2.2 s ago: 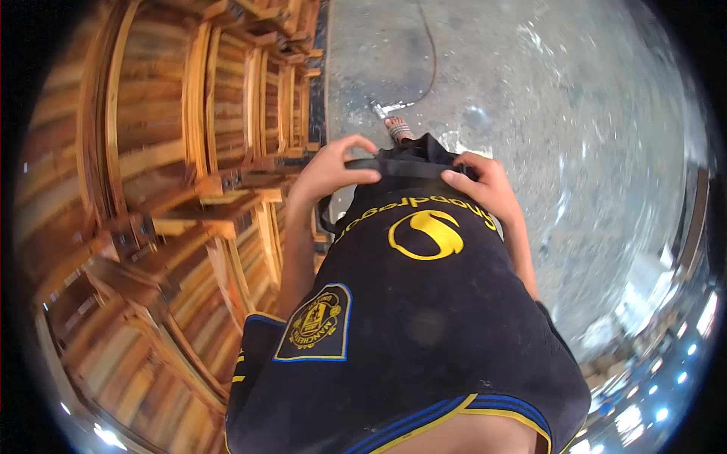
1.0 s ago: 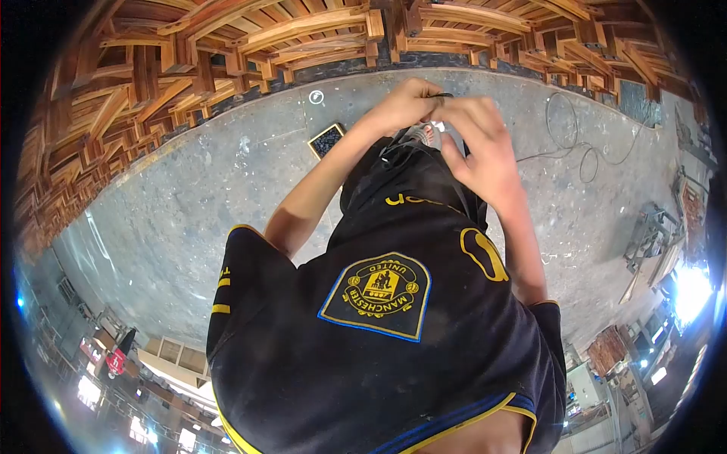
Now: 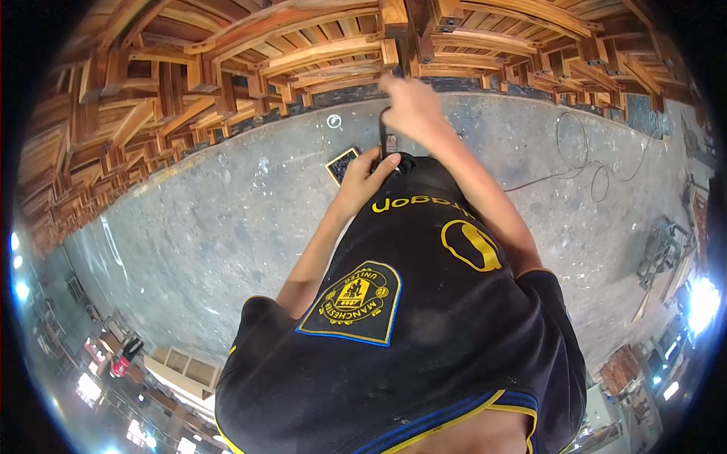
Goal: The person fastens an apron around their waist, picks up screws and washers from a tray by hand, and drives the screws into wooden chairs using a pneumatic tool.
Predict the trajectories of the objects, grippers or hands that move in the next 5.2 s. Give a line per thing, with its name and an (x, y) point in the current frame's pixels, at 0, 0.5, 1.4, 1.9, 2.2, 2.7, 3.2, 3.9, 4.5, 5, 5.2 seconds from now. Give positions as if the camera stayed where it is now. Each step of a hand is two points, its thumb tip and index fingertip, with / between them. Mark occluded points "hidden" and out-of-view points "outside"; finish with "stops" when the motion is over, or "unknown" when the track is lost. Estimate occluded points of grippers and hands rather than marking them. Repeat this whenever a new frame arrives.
left hand: (399, 160)/(394, 164) (363, 150)/(366, 167) (371, 167)/(358, 177) (395, 174)/(383, 176) (397, 168)/(383, 176) (370, 162)/(373, 174) (391, 159)/(376, 157) (487, 244)/(494, 233) (493, 246)/(489, 240) (491, 225)/(492, 220) (477, 181)/(480, 176)
right hand: (394, 109)/(384, 90) (360, 113)/(359, 107) (396, 91)/(389, 73) (439, 88)/(438, 73) (391, 122)/(381, 116) (377, 119)/(378, 121) (420, 112)/(423, 110) (535, 226)/(536, 236) (489, 254)/(489, 263) (484, 234)/(486, 240) (498, 240)/(496, 243)

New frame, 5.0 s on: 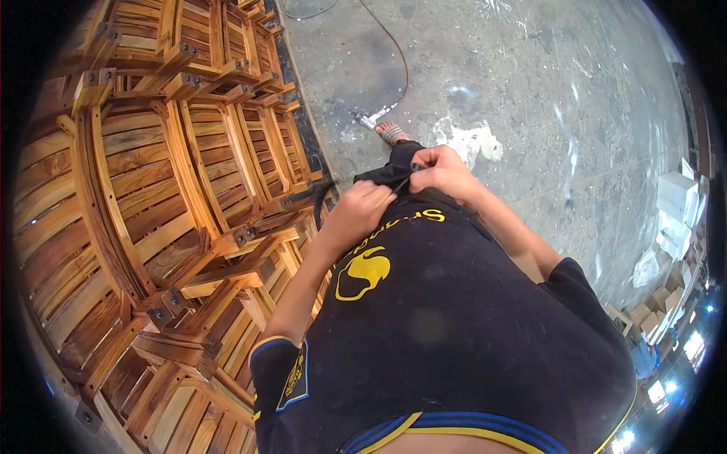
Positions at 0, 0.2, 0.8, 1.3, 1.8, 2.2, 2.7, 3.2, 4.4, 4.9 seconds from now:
left hand: (394, 203)/(389, 201) (353, 231)/(348, 228) (353, 233)/(353, 221) (365, 241)/(360, 245) (429, 293)/(419, 283) (414, 299)/(403, 294) (379, 321)/(392, 315) (399, 315)/(408, 316) (385, 180)/(387, 170) (417, 165)/(409, 167)
right hand: (414, 188)/(420, 183) (417, 173)/(421, 173) (427, 172)/(433, 169) (390, 230)/(385, 210) (358, 304)/(364, 296) (394, 320)/(397, 321) (365, 333)/(362, 328) (355, 318)/(344, 312) (356, 180)/(353, 171) (424, 180)/(437, 187)

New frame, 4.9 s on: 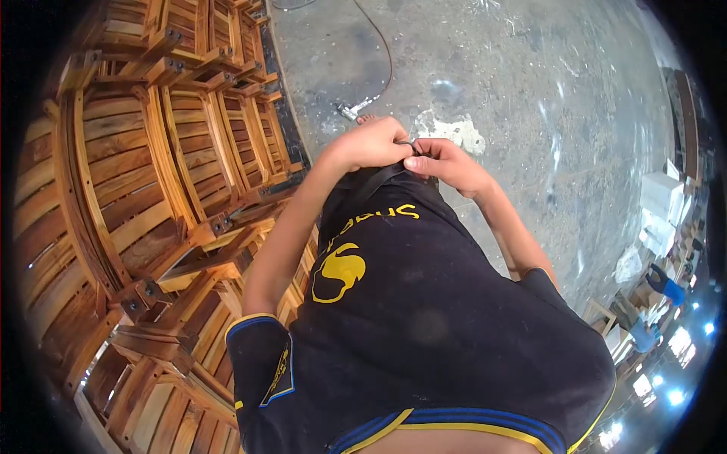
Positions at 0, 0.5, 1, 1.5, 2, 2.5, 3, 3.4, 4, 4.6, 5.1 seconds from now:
left hand: (400, 149)/(391, 152) (427, 153)/(420, 151) (400, 144)/(395, 147) (398, 158)/(381, 152) (400, 169)/(386, 166) (385, 192)/(361, 192) (358, 220)/(348, 227) (360, 222)/(358, 212) (331, 200)/(325, 199) (375, 190)/(363, 184) (384, 174)/(376, 167)
right hand: (407, 163)/(420, 171) (432, 162)/(426, 162) (405, 164)/(404, 162) (409, 152)/(406, 154) (392, 134)/(389, 137) (371, 147)/(369, 144) (382, 153)/(381, 149) (378, 166)/(379, 156) (380, 174)/(384, 162) (370, 142)/(379, 135) (399, 187)/(393, 168)

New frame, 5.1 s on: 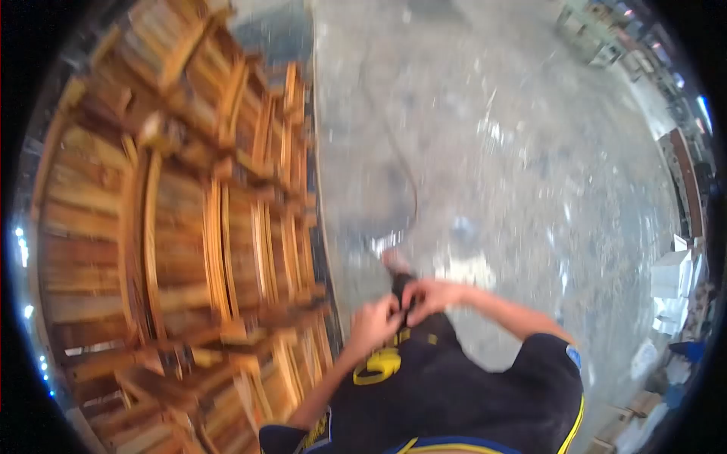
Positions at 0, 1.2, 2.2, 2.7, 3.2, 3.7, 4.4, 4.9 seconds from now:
left hand: (401, 314)/(395, 308) (423, 309)/(434, 289) (435, 297)/(443, 275) (465, 296)/(459, 292) (453, 285)/(448, 283) (456, 287)/(445, 288) (441, 286)/(437, 289) (448, 287)/(444, 281)
right hand: (411, 325)/(408, 309) (461, 303)/(461, 293) (461, 313)/(458, 319) (475, 281)/(474, 288) (468, 307)/(471, 307) (466, 296)/(471, 303) (465, 288)/(466, 292) (462, 324)/(466, 322)

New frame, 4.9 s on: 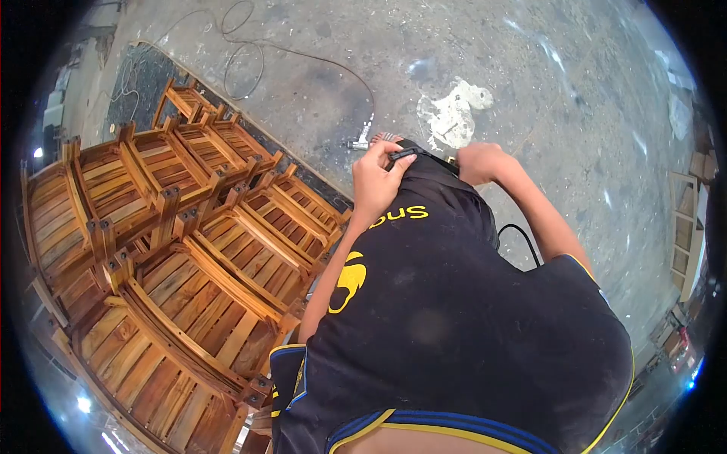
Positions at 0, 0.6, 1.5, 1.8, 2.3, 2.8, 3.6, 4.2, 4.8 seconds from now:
left hand: (410, 157)/(402, 154) (406, 156)/(397, 138) (405, 294)/(387, 280) (416, 290)/(400, 286) (367, 278)/(356, 278) (374, 251)/(369, 249) (357, 245)/(354, 239) (384, 232)/(376, 231) (384, 185)/(352, 160)
right hand: (464, 178)/(469, 172) (454, 148)/(455, 144) (351, 127)/(339, 124) (373, 228)/(362, 229) (382, 259)/(378, 244) (364, 213)/(361, 211) (339, 250)/(358, 227) (328, 241)/(356, 233) (402, 208)/(409, 188)

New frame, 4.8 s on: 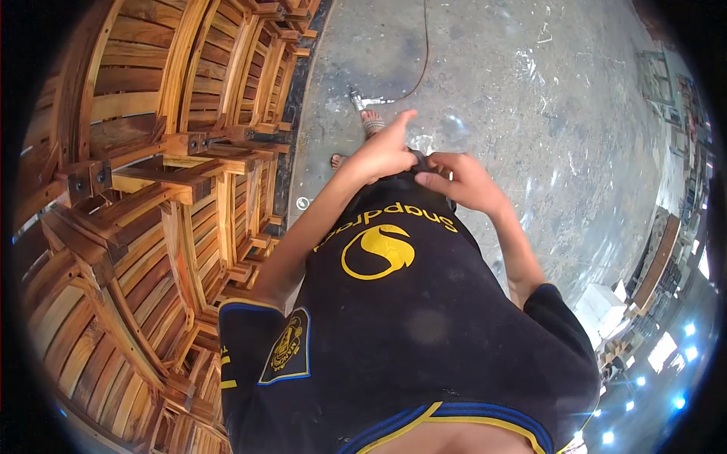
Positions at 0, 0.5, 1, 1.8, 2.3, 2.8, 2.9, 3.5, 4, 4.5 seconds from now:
left hand: (412, 155)/(417, 114) (407, 161)/(400, 122) (399, 162)/(389, 123) (383, 188)/(368, 189) (413, 153)/(413, 153) (459, 154)/(454, 148) (455, 155)/(450, 147) (423, 154)/(413, 135) (407, 143)/(395, 122) (433, 145)/(432, 119)
right hand: (419, 184)/(432, 180) (423, 170)/(422, 172) (418, 171)/(418, 174) (440, 175)/(438, 172) (440, 182)/(443, 165) (453, 183)/(457, 174) (449, 179)/(453, 173) (434, 170)/(433, 168) (425, 173)/(426, 169) (443, 168)/(437, 182)

